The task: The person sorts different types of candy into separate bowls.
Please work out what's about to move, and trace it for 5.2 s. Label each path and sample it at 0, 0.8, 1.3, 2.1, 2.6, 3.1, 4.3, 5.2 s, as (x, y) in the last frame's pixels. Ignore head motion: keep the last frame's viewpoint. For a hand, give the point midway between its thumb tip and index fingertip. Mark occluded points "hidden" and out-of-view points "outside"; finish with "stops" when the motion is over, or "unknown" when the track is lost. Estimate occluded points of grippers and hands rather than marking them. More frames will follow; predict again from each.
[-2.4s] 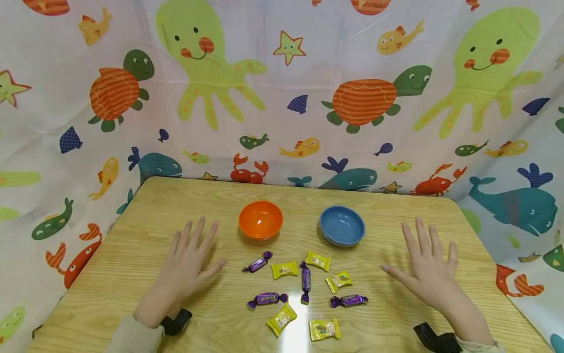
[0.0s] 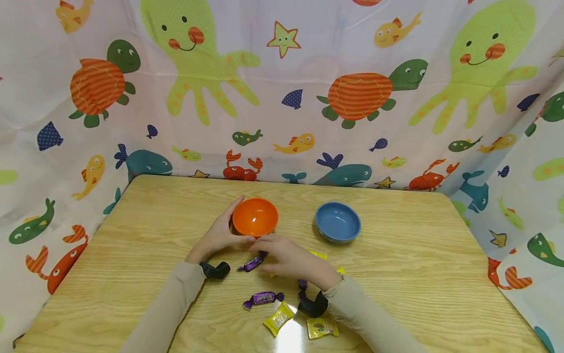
purple wrapped candy: (253, 263) (253, 267) (256, 261) (253, 215) (251, 221) (250, 222) (255, 221) (255, 221)
right hand: (257, 259) (257, 266) (258, 261) (256, 217) (256, 219) (255, 219) (270, 280) (270, 296)

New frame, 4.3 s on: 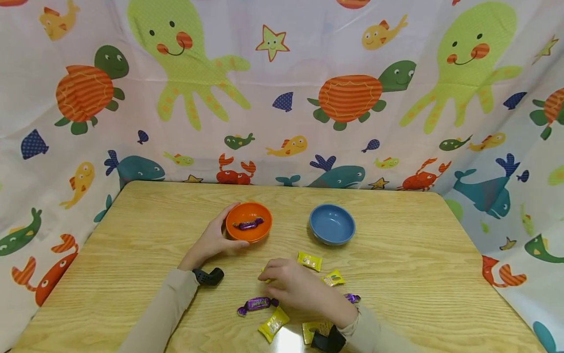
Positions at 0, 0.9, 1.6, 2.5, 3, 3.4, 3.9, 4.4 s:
purple wrapped candy: (258, 304) (256, 305) (249, 281) (247, 224) (246, 229) stops
right hand: (264, 284) (264, 301) (256, 278) (253, 222) (256, 228) (256, 228) (255, 226) (278, 243)

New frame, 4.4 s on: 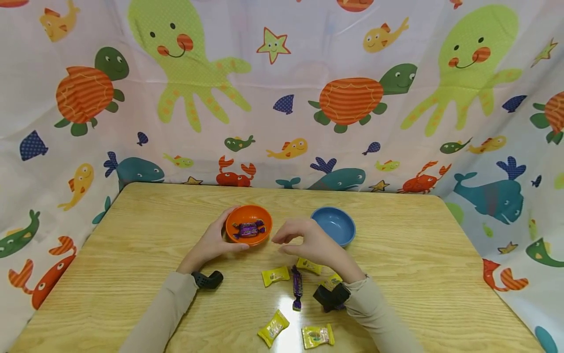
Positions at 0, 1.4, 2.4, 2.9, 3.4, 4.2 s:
purple wrapped candy: (297, 285) (295, 289) (276, 247) (255, 225) (248, 229) (248, 229)
right hand: (278, 245) (296, 286) (282, 247) (261, 224) (252, 226) (255, 225)

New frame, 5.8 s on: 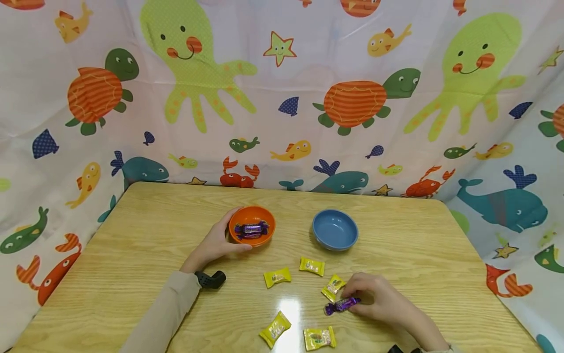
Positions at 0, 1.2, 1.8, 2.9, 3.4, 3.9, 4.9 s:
purple wrapped candy: (344, 305) (338, 288) (306, 241) (249, 223) stops
left hand: (251, 225) (250, 224) (250, 225) (249, 224) (250, 224) (248, 223) (279, 199)
right hand: (345, 303) (343, 288) (311, 242) (254, 220) (254, 224) (257, 214) (282, 270)

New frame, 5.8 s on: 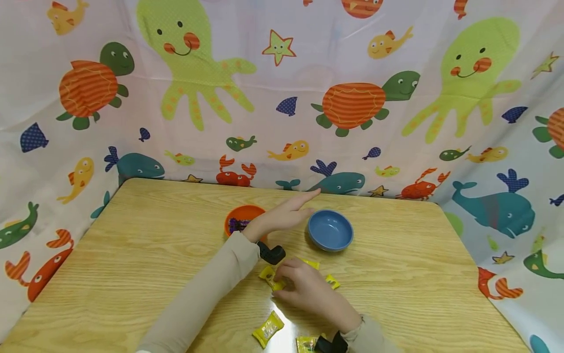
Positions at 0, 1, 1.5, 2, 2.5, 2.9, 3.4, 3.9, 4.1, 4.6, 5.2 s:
yellow candy packet: (272, 278) (283, 302) (291, 292) (313, 237) (321, 224) (319, 230) stops
yellow candy packet: (311, 265) (311, 265) (311, 265) (311, 265) (311, 265) (311, 265) (311, 265) (311, 265) (311, 265) (311, 265) (305, 275)
left hand: (321, 198) (318, 213) (318, 217) (316, 217) (311, 218) stops
right hand: (276, 287) (295, 303) (301, 293) (320, 242) (325, 228) (324, 233) (323, 232) (322, 231) (321, 243) (311, 266) (309, 278)

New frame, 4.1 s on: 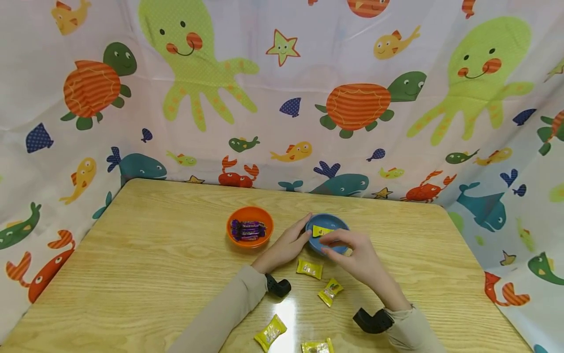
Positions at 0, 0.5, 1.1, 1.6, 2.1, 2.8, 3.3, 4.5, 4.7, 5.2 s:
yellow candy packet: (309, 269) (309, 269) (307, 279) (308, 281) (313, 268) (324, 237) (322, 240) stops
right hand: (324, 246) (314, 270) (311, 281) (312, 281) (316, 268) (327, 238) (324, 240) (329, 273) (330, 287) (330, 293)

